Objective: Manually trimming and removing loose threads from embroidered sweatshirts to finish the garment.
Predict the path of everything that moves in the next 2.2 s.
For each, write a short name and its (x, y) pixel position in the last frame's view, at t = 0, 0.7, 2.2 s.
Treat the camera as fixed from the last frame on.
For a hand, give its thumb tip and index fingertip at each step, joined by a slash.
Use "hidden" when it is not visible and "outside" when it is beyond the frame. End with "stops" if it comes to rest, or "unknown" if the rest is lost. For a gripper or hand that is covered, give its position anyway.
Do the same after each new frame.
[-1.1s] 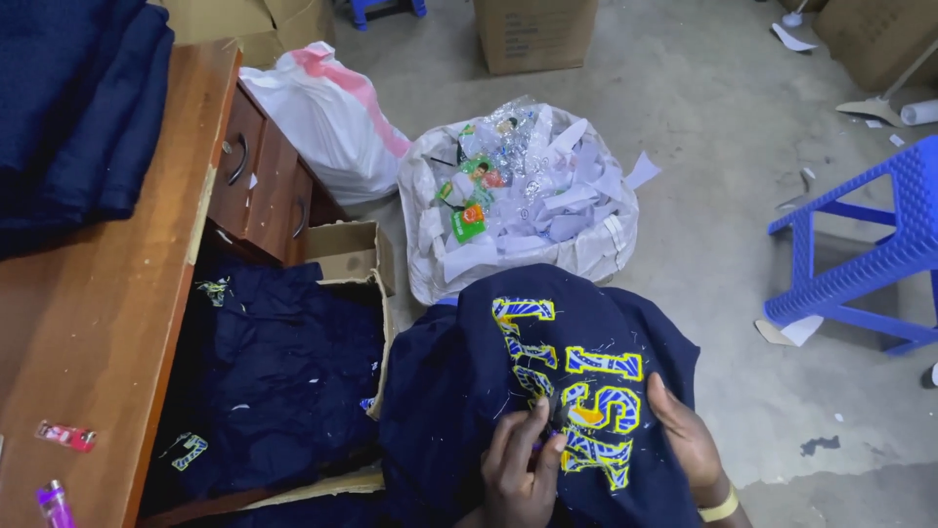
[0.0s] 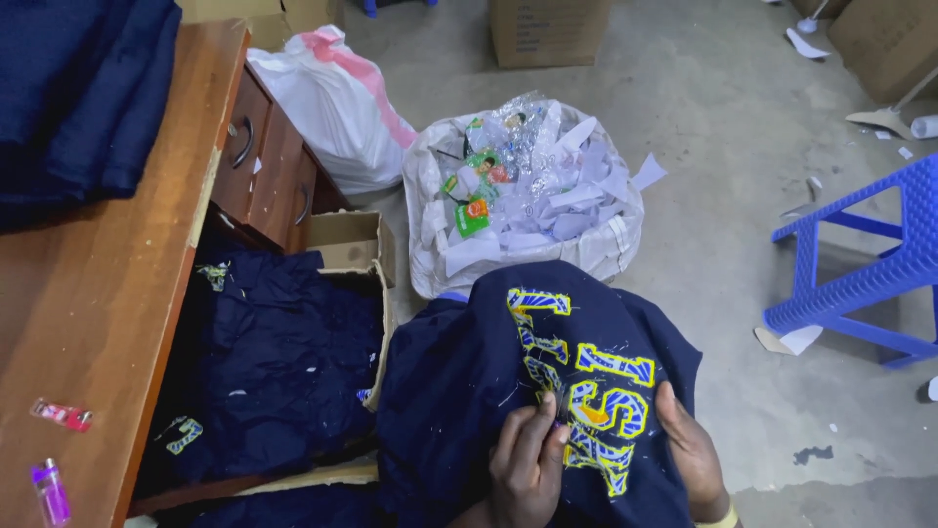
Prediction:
left hand: (564, 429)/(551, 399) (549, 416)/(555, 399) (550, 419)/(555, 398)
right hand: (661, 378)/(605, 369) (665, 356)/(636, 357) (663, 359)/(615, 362)

